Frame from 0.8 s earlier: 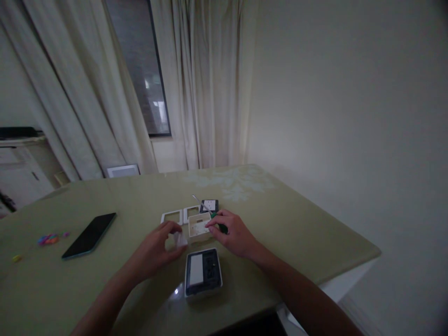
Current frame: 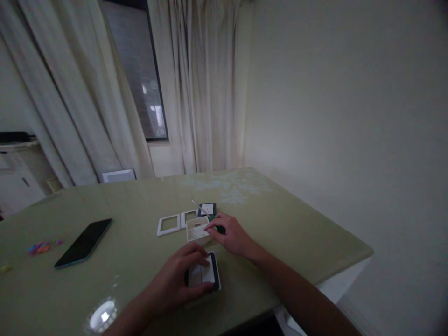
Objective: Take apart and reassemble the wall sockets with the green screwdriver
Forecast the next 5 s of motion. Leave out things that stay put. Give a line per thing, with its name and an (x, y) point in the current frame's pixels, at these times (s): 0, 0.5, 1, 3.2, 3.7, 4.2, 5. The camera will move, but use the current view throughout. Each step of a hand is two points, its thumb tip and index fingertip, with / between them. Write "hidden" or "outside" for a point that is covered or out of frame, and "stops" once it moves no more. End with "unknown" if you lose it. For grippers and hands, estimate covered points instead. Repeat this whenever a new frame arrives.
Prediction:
green-handled screwdriver: (211, 218) (215, 247) (215, 252) (225, 244) stops
switch box with dark plate: (204, 274) (205, 274) (205, 274) (213, 269) stops
white switch rocker: (208, 270) (209, 272) (209, 273) (218, 264) stops
black smartphone: (84, 243) (84, 243) (84, 243) hidden hidden (45, 281) (45, 281)
left hand: (209, 284)/(209, 269) (202, 289)/(213, 272) (202, 296)/(214, 272) unknown
right hand: (208, 231)/(203, 230) (213, 271)/(203, 259) (217, 273)/(201, 261) (216, 282)/(214, 254) (217, 281)/(214, 253) (217, 284)/(214, 253) (216, 279)/(214, 252)

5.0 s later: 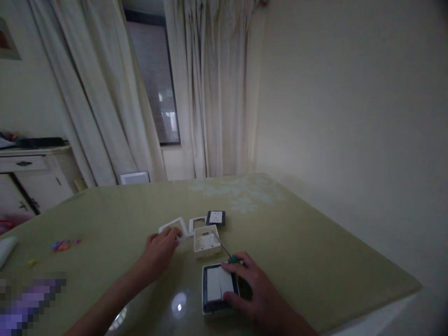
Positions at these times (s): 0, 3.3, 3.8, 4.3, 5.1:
green-handled screwdriver: (232, 259) hidden hidden (272, 243) (305, 211)
switch box with dark plate: (221, 287) hidden hidden (259, 251) (291, 219)
white mounting box: (206, 241) (206, 241) (206, 241) (210, 252) (218, 276)

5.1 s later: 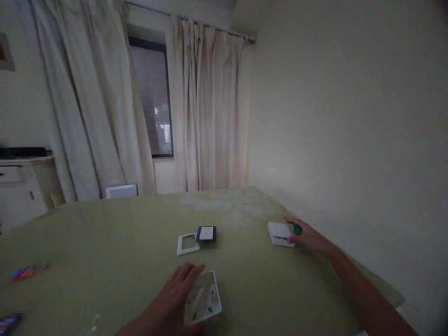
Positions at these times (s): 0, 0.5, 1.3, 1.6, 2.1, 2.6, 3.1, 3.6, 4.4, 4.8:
green-handled screwdriver: (294, 225) (246, 209) (240, 229) (239, 232) (232, 236) (225, 245) (224, 265) (221, 268) (221, 273) (220, 274)
white mounting box: (204, 299) (220, 326) (220, 326) (220, 326) (220, 326) (215, 335) (205, 318) (203, 329) (205, 335) outside
white socket with dark border: (206, 234) (208, 235) (208, 304) (211, 313) (214, 315) (210, 317) (208, 300) (206, 311) (207, 313) (207, 320)
left hand: (195, 331)/(205, 271) (211, 246)/(209, 220) (213, 333)/(215, 281) outside/(216, 289) outside/(221, 294) outside/(210, 293) (199, 334)/(212, 275) outside/(206, 293) outside/(204, 293) outside/(201, 299)
right hand: (286, 237)/(283, 218) (238, 212)/(236, 203) (233, 225)/(230, 221) (232, 228)/(228, 223) (224, 236)/(221, 231) (219, 259)/(215, 247) (228, 305)/(212, 278) (223, 302)/(211, 284) (222, 304)/(209, 290) (219, 300)/(208, 290)

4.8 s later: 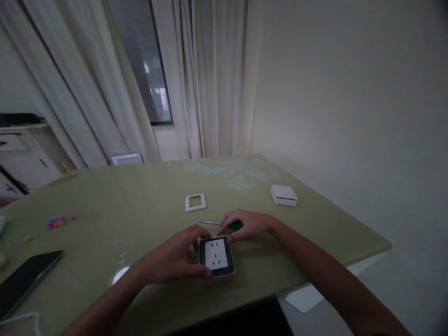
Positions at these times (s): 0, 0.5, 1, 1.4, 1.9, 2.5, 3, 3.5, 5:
green-handled screwdriver: (227, 225) (229, 201) (230, 199) (230, 201) (228, 203) (227, 203) (227, 203) (226, 203) (201, 217)
small metal screw: hidden hidden hidden (207, 230) (205, 249) (205, 257) hidden hidden hidden
left hand: (209, 268)/(210, 242) (197, 203)/(196, 195) (200, 193)/(199, 190) (202, 225)/(204, 228) (203, 244)/(206, 250) (205, 252)/(206, 257) (204, 253)/(205, 262) (202, 256)/(205, 262) (208, 280)/(207, 244)
right hand: (226, 243)/(216, 236) (223, 209)/(220, 208) (224, 206)/(221, 205) (224, 206)/(221, 206) (222, 209)/(219, 208) (222, 209)/(219, 208) (222, 210)/(219, 209) (222, 210)/(219, 209) (181, 212)/(190, 201)

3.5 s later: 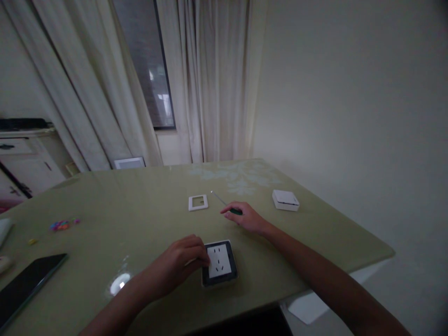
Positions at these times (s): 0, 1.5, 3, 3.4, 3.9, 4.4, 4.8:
green-handled screwdriver: (229, 207) (206, 221) (201, 225) (201, 224) (202, 223) (201, 229) (206, 217)
left hand: (205, 261)/(208, 267) (211, 286)/(210, 248) (211, 286)/(214, 244) (211, 286)/(213, 247) (212, 288)/(214, 249) (212, 283)/(213, 247) (213, 281)/(215, 245)
right hand: (224, 214)/(221, 214) (187, 216)/(195, 204) (186, 219)/(190, 214) (187, 217)/(189, 211) (187, 215)/(191, 206) (177, 220)/(193, 208) (191, 197)/(200, 199)

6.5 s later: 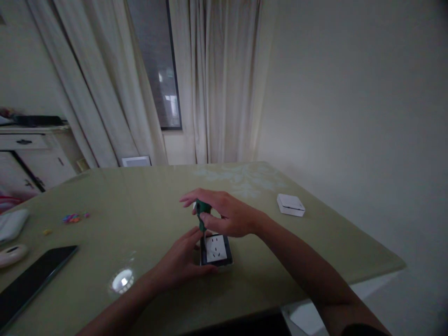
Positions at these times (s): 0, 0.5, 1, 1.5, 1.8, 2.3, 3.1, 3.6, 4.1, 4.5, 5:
right hand: (197, 219)/(181, 205) (194, 216)/(187, 197) (193, 220)/(185, 196) (196, 215)/(183, 198) (196, 215)/(185, 196) (192, 223)/(189, 202) (196, 219)/(189, 201) (199, 207)/(201, 202) (195, 219)/(192, 201) (193, 213)/(201, 203) (192, 229)/(197, 205)

